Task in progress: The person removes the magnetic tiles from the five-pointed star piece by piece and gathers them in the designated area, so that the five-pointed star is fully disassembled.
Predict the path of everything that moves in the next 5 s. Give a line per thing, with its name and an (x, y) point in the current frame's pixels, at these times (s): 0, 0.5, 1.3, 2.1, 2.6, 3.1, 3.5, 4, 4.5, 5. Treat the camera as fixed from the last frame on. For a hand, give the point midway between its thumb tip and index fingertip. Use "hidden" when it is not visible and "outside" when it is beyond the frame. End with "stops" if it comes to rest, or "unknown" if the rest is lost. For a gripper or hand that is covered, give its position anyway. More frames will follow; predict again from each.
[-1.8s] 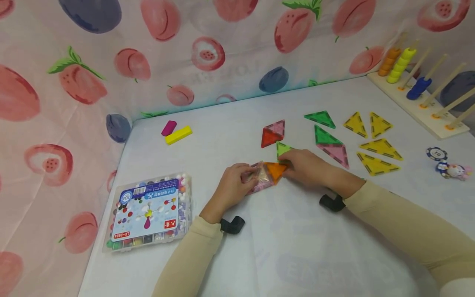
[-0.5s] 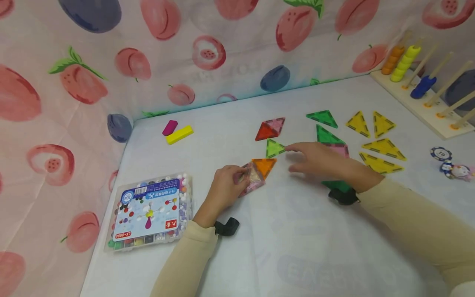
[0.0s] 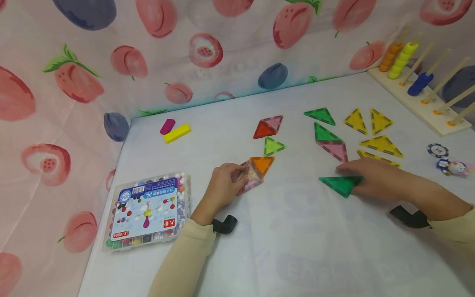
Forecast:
dark green triangle tile: (342, 185) (312, 167) stops
dark green triangle tile: (324, 134) (324, 134) (320, 133) (320, 134) (313, 132) (314, 131) stops
right hand: (342, 180) (317, 159) (320, 133) (320, 134) (315, 134) (322, 134) (327, 133) (331, 135) (337, 147) (330, 146)

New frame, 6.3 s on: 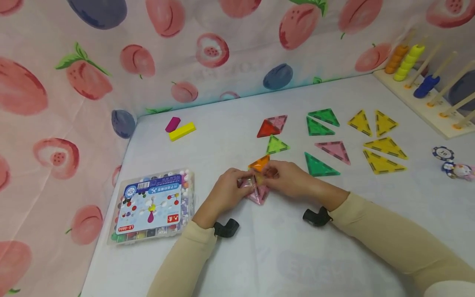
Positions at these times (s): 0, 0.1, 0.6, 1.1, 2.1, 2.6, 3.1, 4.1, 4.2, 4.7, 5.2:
dark green triangle tile: (318, 167) (318, 167) (318, 167) (318, 167) (330, 166) (319, 167) (313, 164) stops
long pink triangle tile: (260, 191) (265, 189) (318, 192) (324, 193) (347, 184) (333, 185) (338, 190) (355, 174) stops
long pink triangle tile: (251, 187) (251, 190) (251, 191) (251, 190) (252, 191) (251, 191) (254, 189) (259, 185) (259, 186) (261, 184) (274, 196)
right hand: (265, 179) (269, 178) (319, 186) (327, 187) (346, 175) (333, 177) (336, 181) (311, 174) (296, 181) (268, 184) (286, 193)

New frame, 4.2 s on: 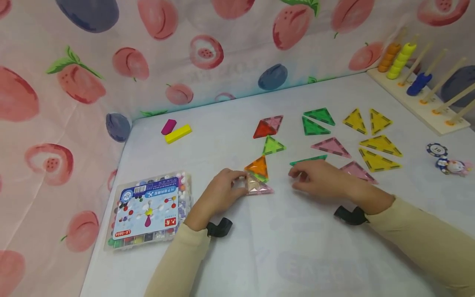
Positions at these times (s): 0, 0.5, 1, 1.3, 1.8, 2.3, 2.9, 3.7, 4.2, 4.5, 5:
orange triangle tile: (258, 167) (258, 165) (259, 165) (259, 165) (259, 165) (259, 165) (259, 165) (259, 165) (259, 165) (260, 167) (272, 181)
lime green triangle tile: (258, 179) (256, 178) (256, 180) (256, 181) (256, 181) (256, 181) (256, 181) (257, 179) (256, 177) (253, 178) (238, 184)
long pink triangle tile: (256, 186) (258, 185) (271, 196) (324, 198) (347, 195) stops
right hand: (292, 181) (265, 185) (283, 193) (334, 195) (353, 172) (308, 167) (315, 164) (322, 141) (278, 165) (268, 178) (284, 168)

